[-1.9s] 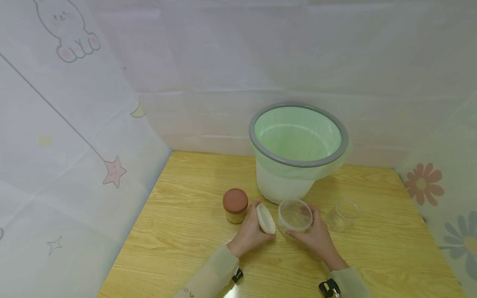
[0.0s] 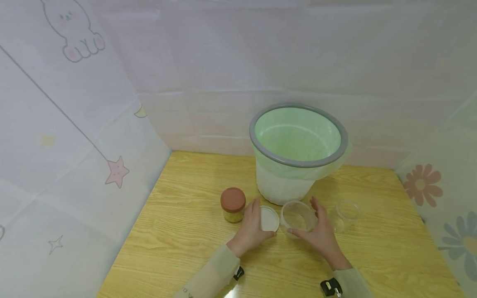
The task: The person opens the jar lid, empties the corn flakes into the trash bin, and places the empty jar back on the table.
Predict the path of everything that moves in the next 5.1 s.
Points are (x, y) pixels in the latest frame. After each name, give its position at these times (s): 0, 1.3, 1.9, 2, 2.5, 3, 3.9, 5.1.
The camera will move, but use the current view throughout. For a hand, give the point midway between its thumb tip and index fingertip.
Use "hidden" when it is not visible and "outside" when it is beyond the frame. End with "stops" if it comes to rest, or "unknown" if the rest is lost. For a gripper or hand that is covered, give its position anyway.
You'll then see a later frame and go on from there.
brown lid: (233, 199) (233, 199) (234, 199) (234, 199) (233, 201) (237, 199) (254, 200) (271, 215)
clear jar of corn flakes: (234, 215) (234, 215) (238, 217) (238, 217) (238, 218) (241, 218) (259, 223) hidden
left hand: (272, 215) (250, 191) (241, 199) (240, 199) (243, 201) (247, 200) (267, 204) (285, 221)
right hand: (307, 214) (293, 208) (277, 212) (276, 213) (275, 215) (274, 216) (268, 219) (267, 225)

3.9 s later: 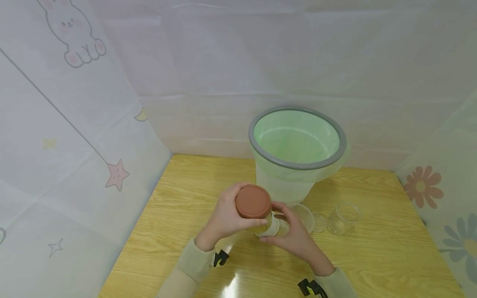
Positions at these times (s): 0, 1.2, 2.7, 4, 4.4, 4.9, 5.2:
brown lid: (253, 202) (270, 217) (284, 204) (279, 207) (275, 208) (284, 204) (283, 205)
clear jar of corn flakes: (259, 224) hidden (284, 224) (284, 226) (280, 227) (285, 224) (285, 224)
left hand: (267, 205) (285, 222) (278, 207) (281, 209) (286, 211) (280, 210) (280, 207)
right hand: (268, 221) (267, 227) (281, 210) (276, 214) (275, 215) (283, 211) (279, 213)

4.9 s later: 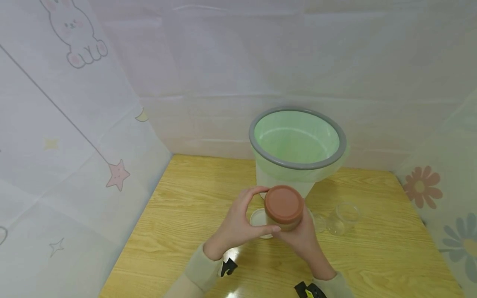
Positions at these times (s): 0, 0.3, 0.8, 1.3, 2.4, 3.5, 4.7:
brown lid: (284, 204) (283, 204) (275, 208) (282, 206) (277, 207) (272, 211) (267, 212)
right hand: (283, 211) (280, 212) (274, 214) (281, 213) (278, 215) (274, 219) (271, 220)

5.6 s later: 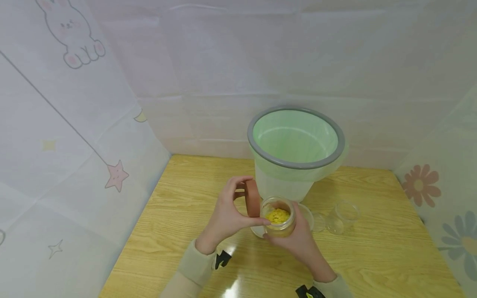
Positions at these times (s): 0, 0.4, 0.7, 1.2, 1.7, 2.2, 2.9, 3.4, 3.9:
brown lid: (252, 199) (247, 201) (244, 201) (241, 201) (236, 201) (231, 201) (228, 204) (229, 205) (232, 206)
clear jar of corn flakes: (278, 218) (285, 213) (297, 207) (319, 197) (335, 184) (345, 172) (356, 155) (355, 147) (354, 143)
left hand: (266, 200) (260, 202) (256, 203) (252, 200) (248, 199) (243, 200) (239, 203) (241, 204) (244, 206)
right hand: (275, 220) (283, 215) (297, 208) (317, 198) (333, 187) (345, 176) (359, 156) (358, 146) (357, 143)

